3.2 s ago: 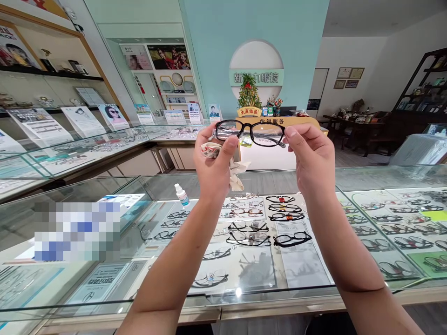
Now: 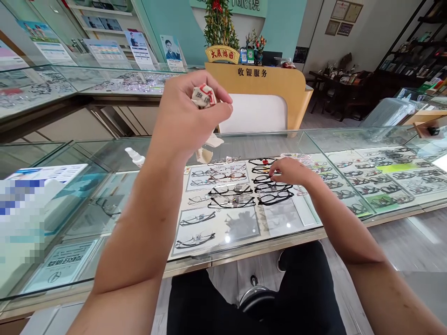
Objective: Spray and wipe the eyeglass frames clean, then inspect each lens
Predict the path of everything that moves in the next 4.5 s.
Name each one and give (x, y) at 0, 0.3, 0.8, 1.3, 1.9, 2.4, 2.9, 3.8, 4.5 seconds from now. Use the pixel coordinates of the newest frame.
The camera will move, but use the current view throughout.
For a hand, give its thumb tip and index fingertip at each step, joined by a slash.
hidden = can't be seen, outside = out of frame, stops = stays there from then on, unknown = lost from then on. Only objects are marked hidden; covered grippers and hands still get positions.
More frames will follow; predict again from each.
round black eyeglasses with orange accents: (269, 177) (276, 150) (233, 36) (240, 46) (236, 49) (236, 70) (251, 88) (270, 59) (293, 31)
beige cleaning cloth: (205, 102) (189, 94) (136, 77) (163, 90) (182, 97) (189, 103) (153, 71) (220, 123) (150, 117)
left hand: (231, 108)/(229, 107) (232, 94)/(223, 101) (215, 54)/(193, 76) (231, 81)/(208, 94) (236, 92)/(220, 97) (247, 103)/(226, 111) (201, 79)/(198, 83) (249, 116)/(249, 114) (133, 81)/(112, 85)
right hand: (274, 177)/(271, 177) (278, 157)/(278, 155) (257, 74)/(251, 68) (259, 82)/(248, 81) (253, 82)/(246, 86) (244, 87)/(248, 84) (251, 90)/(258, 101) (275, 55)/(274, 81) (300, 37)/(293, 53)

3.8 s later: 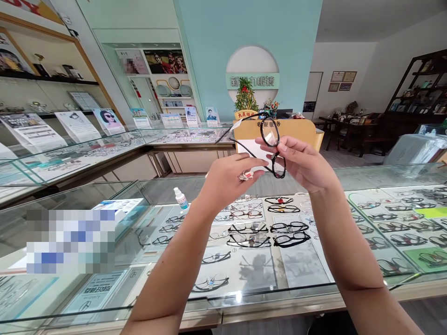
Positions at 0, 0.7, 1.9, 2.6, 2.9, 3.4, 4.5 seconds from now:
round black eyeglasses with orange accents: (274, 149) (288, 130) (296, 127) (286, 132) (288, 131) (274, 143) (234, 186)
beige cleaning cloth: (245, 175) (206, 171) (152, 195) (158, 217) (144, 221) stops
small white spray bottle: (181, 198) (181, 198) (181, 198) (181, 198) (181, 198) (189, 185) (210, 194)
left hand: (264, 171)/(264, 168) (193, 147)/(181, 150) (138, 186)/(141, 190) (117, 192)/(123, 190) (186, 196)/(175, 190) (201, 181)/(197, 182) (206, 174)/(217, 201)
right hand: (277, 146)/(279, 152) (293, 129)/(290, 134) (300, 127)/(298, 131) (291, 130)/(290, 135) (292, 131)/(291, 136) (275, 139)/(279, 146) (231, 186)/(236, 187)

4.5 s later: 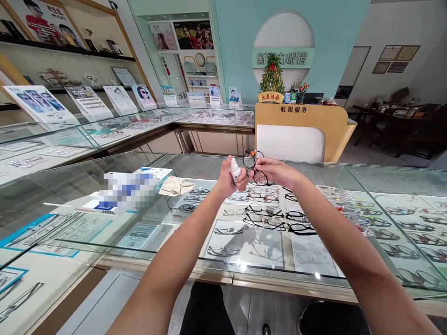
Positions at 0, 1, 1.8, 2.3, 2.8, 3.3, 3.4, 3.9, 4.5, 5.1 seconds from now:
round black eyeglasses with orange accents: (256, 167) (260, 159) (259, 160) (260, 157) (258, 157) (258, 157) (259, 157) (276, 139) (290, 132) (300, 125)
beige cleaning cloth: (176, 186) (176, 186) (176, 186) (176, 186) (167, 189) (159, 191) (159, 179) (226, 154) (282, 157) (292, 154)
small white spray bottle: (235, 171) (246, 176) (209, 169) stops
left hand: (231, 152)/(237, 180) (254, 169)/(242, 183) (216, 172)/(209, 169) (182, 171)/(170, 169) unknown
right hand: (254, 167)/(258, 169) (257, 156)/(261, 160) (256, 156)/(262, 159) (258, 155)/(263, 158) (256, 156)/(263, 159) (256, 154)/(262, 158) (257, 152)/(264, 157) (278, 136)/(282, 142) (290, 127)/(292, 135) (305, 120)/(303, 128)

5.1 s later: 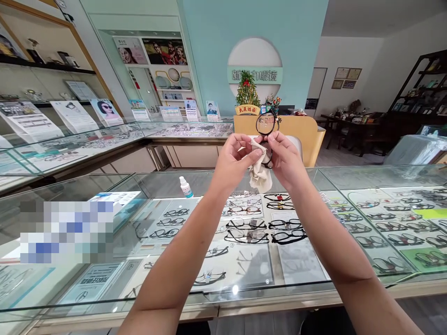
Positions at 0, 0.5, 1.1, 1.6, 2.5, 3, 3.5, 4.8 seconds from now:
beige cleaning cloth: (260, 167) (257, 167) (261, 161) (260, 162) (262, 159) (255, 157) (261, 166) (255, 163)
left hand: (267, 151)/(251, 145) (272, 156)/(261, 159) (276, 162)/(268, 148) (276, 158)/(267, 162) (280, 159)/(270, 161) (272, 148)/(263, 146) (268, 147)/(266, 162) (249, 134)/(256, 153)

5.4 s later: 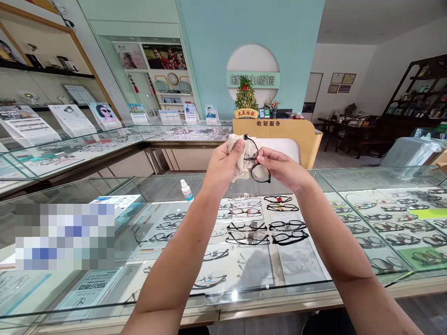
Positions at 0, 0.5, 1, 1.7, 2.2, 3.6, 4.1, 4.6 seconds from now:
round black eyeglasses with orange accents: (255, 161) (259, 161) (253, 163) (255, 164) (258, 163) (246, 161) (254, 165) (280, 166)
beige cleaning cloth: (240, 156) (247, 158) (240, 157) (242, 157) (244, 160) (231, 149) (221, 154) (235, 160)
left hand: (247, 137)/(246, 151) (264, 159)/(252, 152) (246, 135)/(244, 152) (252, 140)/(245, 154) (260, 150)/(249, 152) (218, 121)/(234, 140) (202, 122)/(208, 136) (269, 173)/(262, 139)
right hand: (256, 157)/(259, 164) (258, 155)/(257, 163) (253, 158)/(252, 163) (253, 159)/(253, 166) (258, 157)/(256, 164) (245, 165)/(245, 168) (253, 173)/(256, 180) (279, 155)/(282, 167)

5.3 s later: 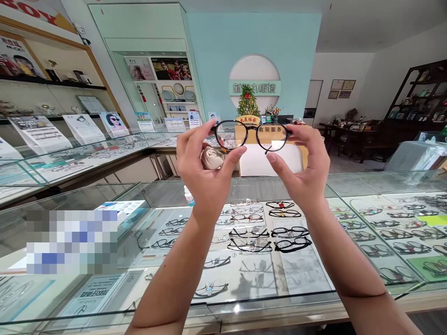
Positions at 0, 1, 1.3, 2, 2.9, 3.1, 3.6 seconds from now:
left hand: (246, 149)/(218, 122) (243, 146)/(219, 130) (243, 145)/(218, 128) (247, 145)/(228, 134) (250, 150)/(224, 137) (250, 151)/(222, 134) (248, 148)/(223, 128)
right hand: (270, 155)/(283, 126) (272, 149)/(279, 131) (268, 150)/(275, 136) (275, 148)/(285, 128) (275, 149)/(279, 131) (273, 150)/(276, 135) (276, 150)/(283, 123)

